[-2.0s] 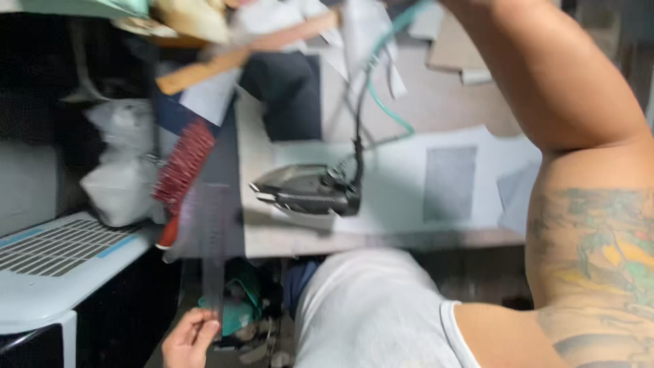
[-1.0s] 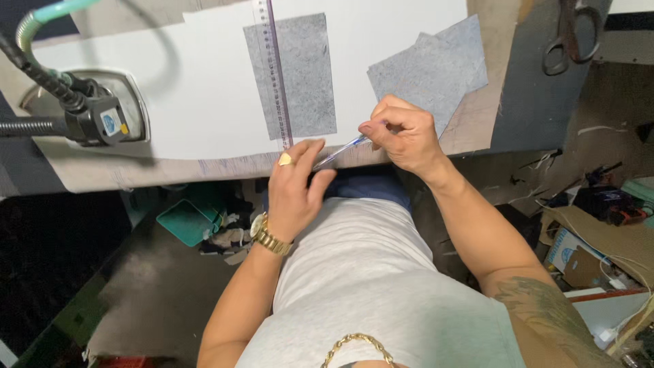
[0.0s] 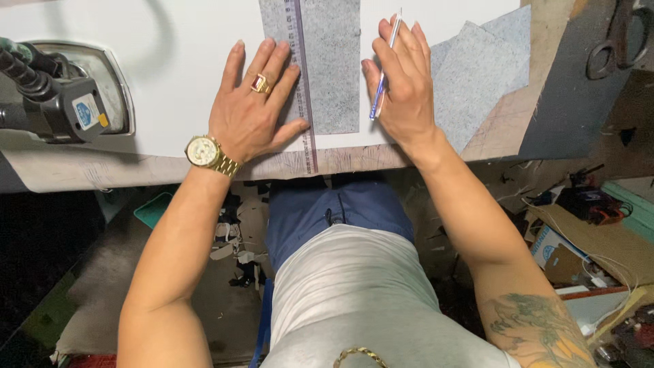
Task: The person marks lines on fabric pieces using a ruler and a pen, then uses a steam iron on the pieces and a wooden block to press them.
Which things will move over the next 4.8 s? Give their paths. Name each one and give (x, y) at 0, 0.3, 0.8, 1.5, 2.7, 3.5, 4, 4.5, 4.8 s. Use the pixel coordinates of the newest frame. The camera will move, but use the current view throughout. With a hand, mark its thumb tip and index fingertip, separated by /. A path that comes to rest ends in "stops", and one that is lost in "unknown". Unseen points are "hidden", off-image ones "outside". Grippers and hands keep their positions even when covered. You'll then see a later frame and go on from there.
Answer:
clear plastic ruler: (300, 66) (301, 68) (301, 69) (301, 78) (302, 77) (300, 81) (299, 81) (298, 80) (299, 86)
blue and clear pen: (385, 66) (358, 111) (374, 71) (341, 153) (340, 151) (339, 151) (338, 151) (362, 125) (342, 95)
left hand: (311, 123)/(296, 67) (308, 114)/(297, 56) (307, 115)/(298, 58) (306, 116)/(298, 54) (306, 115)/(298, 52) (305, 116)/(297, 53) (305, 120)/(295, 51) (306, 127)/(293, 47) (306, 125)/(293, 45)
right hand: (356, 68)/(365, 49) (340, 107)/(343, 96) (359, 66)/(357, 76) (319, 150)/(328, 145) (310, 152)/(328, 144) (309, 154)/(327, 145) (309, 153)/(325, 144) (336, 119)/(328, 114) (321, 91)/(322, 93)

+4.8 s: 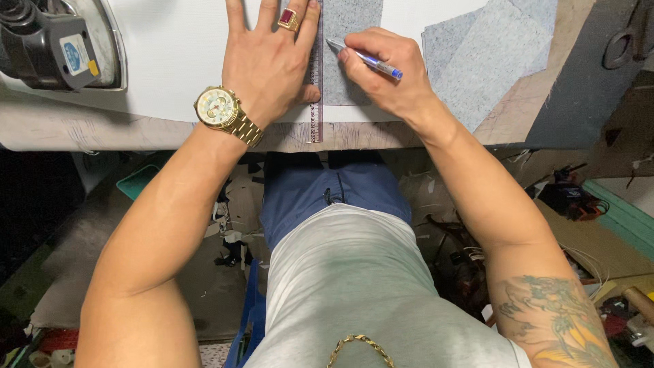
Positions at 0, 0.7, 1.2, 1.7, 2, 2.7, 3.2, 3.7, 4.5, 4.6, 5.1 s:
blue and clear pen: (365, 58) outside (344, 145) (356, 34) (360, 140) (351, 115) stops
left hand: (319, 91)/outside (319, 95)/(314, 1) (314, 94)/outside (316, 93)/outside (318, 94)/outside (317, 91)/outside (315, 90)/outside (315, 89)/outside stops
right hand: (342, 52)/(342, 54) (338, 17)/(336, 26) (330, 129)/(326, 121) (331, 21)/(345, 43) (346, 131)/(339, 123) (321, 117)/(337, 100) stops

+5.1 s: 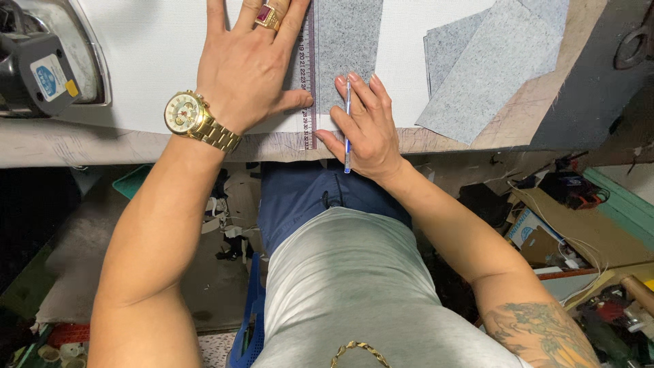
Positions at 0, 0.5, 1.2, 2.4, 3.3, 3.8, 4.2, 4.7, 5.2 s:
blue and clear pen: (347, 126) (347, 126) (347, 126) (348, 126) (348, 125) (348, 126) (350, 125) (362, 64) (343, 146)
right hand: (315, 128)/(334, 112) (314, 128)/(335, 113) (315, 129)/(334, 113) (315, 129)/(334, 112) (314, 129)/(335, 113) (314, 130)/(334, 114) (325, 125)/(336, 111) (334, 57)/(330, 50) (323, 130)/(322, 124)

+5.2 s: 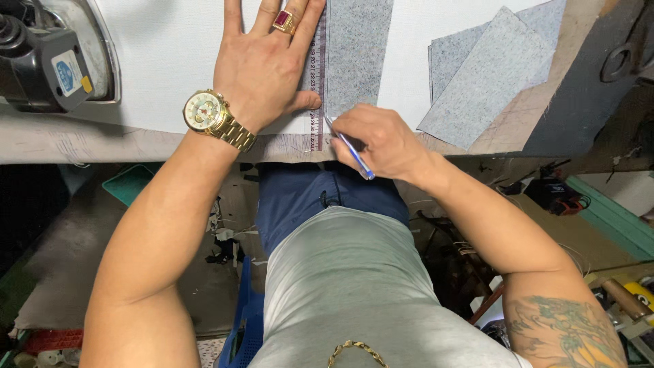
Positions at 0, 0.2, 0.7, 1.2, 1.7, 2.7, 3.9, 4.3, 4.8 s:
clear plastic ruler: (318, 51) (319, 50) (316, 47) (316, 52) (310, 54) (322, 44) (322, 44) (322, 44) (321, 38)
blue and clear pen: (349, 148) (368, 33) (347, 153) (361, 27) (395, 91) (353, 39) (353, 39) (379, 27) (393, 46)
steam iron with black handle: (46, 58) (46, 58) (46, 58) (46, 58) (46, 58) (92, 39) (30, 103) (34, 114) (34, 114)
left hand: (318, 104)/outside (321, 105)/outside (318, 104)/outside (317, 104)/outside (324, 106)/(319, 9) outside outside (277, 144)/(280, 123) (327, 98)/(322, 33)
right hand: (333, 133)/(331, 127) (339, 43)/(335, 47) (327, 136)/(330, 131) (334, 46)/(345, 66) (384, 79)/(383, 74) outside outside (376, 52)/(367, 26) (408, 40)/(406, 41)

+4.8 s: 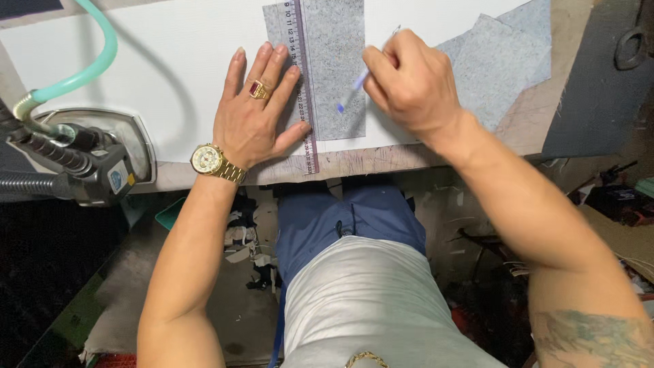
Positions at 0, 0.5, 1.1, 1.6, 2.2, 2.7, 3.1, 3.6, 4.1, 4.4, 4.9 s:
blue and clear pen: (368, 71) (341, 135) stops
left hand: (313, 124)/(299, 69) (301, 117)/(295, 69) (300, 114)/(297, 67) stops
right hand: (373, 64)/(372, 65) (314, 136)/(329, 126) (304, 151)/(329, 125) stops

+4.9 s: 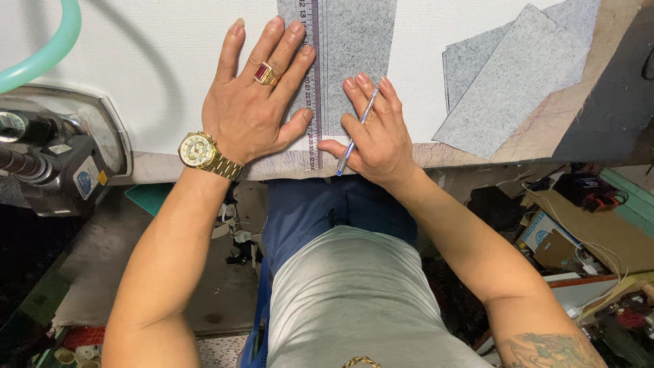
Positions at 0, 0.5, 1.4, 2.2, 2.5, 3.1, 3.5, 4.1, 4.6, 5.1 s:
blue and clear pen: (358, 131) (358, 131) (358, 131) (358, 130) (358, 130) (360, 133) (375, 32) (355, 137) (356, 120) hidden
right hand: (314, 146)/(343, 120) (314, 146)/(345, 121) (314, 147)/(344, 120) (313, 146)/(344, 120) (313, 145)/(344, 121) (326, 140)/(345, 120) (350, 26)/(342, 28) (335, 133)/(334, 138) (336, 105)/(338, 111) unknown

